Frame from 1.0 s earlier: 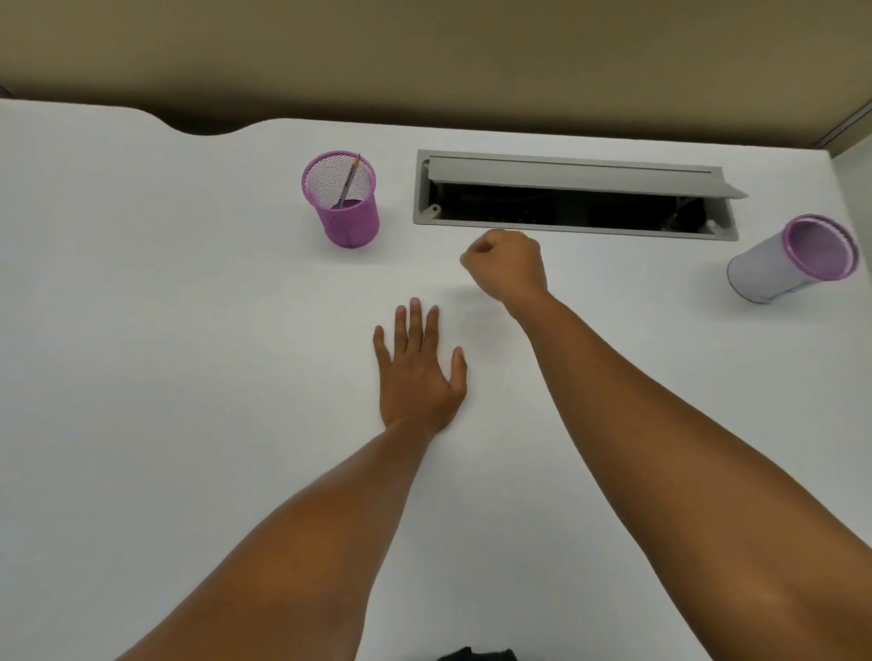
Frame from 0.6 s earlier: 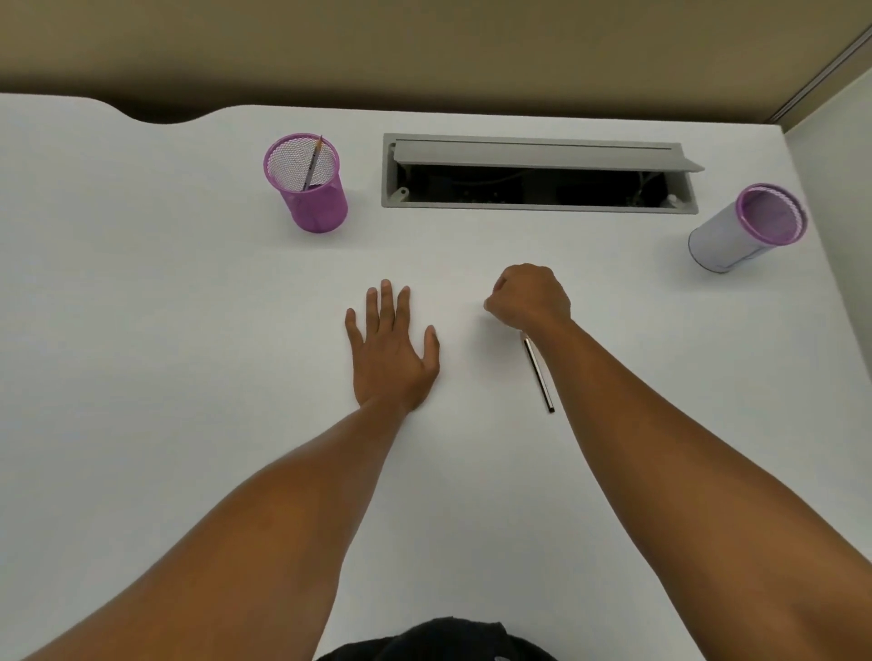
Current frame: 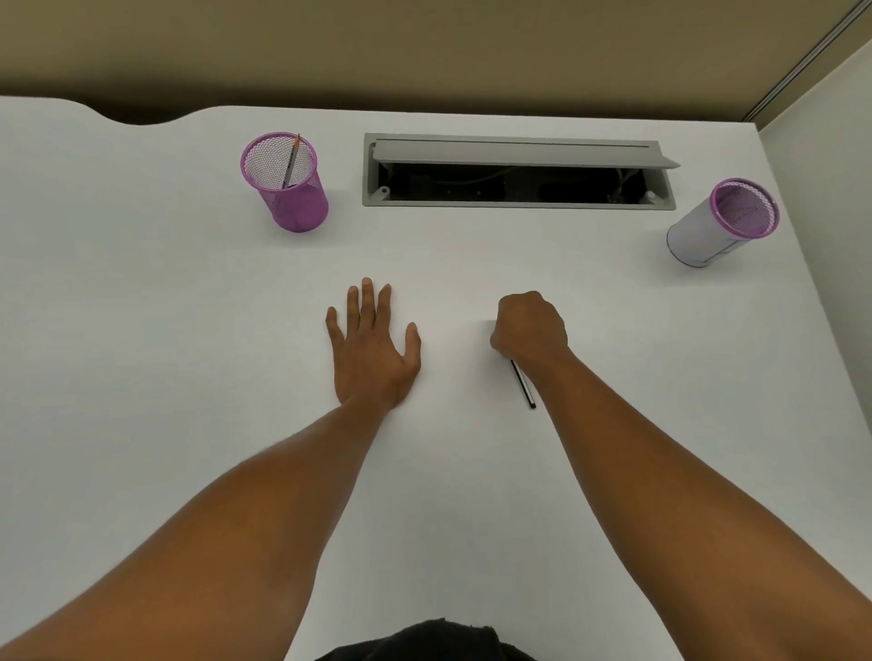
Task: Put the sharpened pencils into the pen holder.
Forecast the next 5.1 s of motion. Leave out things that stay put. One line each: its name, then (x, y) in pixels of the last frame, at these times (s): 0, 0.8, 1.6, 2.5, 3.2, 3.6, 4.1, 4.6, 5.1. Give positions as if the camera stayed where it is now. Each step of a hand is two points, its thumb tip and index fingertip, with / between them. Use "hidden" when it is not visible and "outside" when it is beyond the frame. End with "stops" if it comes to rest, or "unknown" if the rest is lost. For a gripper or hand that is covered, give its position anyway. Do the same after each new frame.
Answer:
dark gray pencil: (516, 371) (383, 205) (288, 166) stops
dark gray pencil: hidden hidden hidden hidden hidden hidden (502, 380) (426, 261) (321, 136)
right hand: (515, 334)/(509, 333) (403, 176)/(396, 171) (299, 155)/(296, 153) (436, 245)/(433, 241) (536, 343)/(526, 339) (539, 352)/(528, 347) (500, 337)/(492, 332) (432, 231)/(427, 214) (344, 125)/(346, 117)

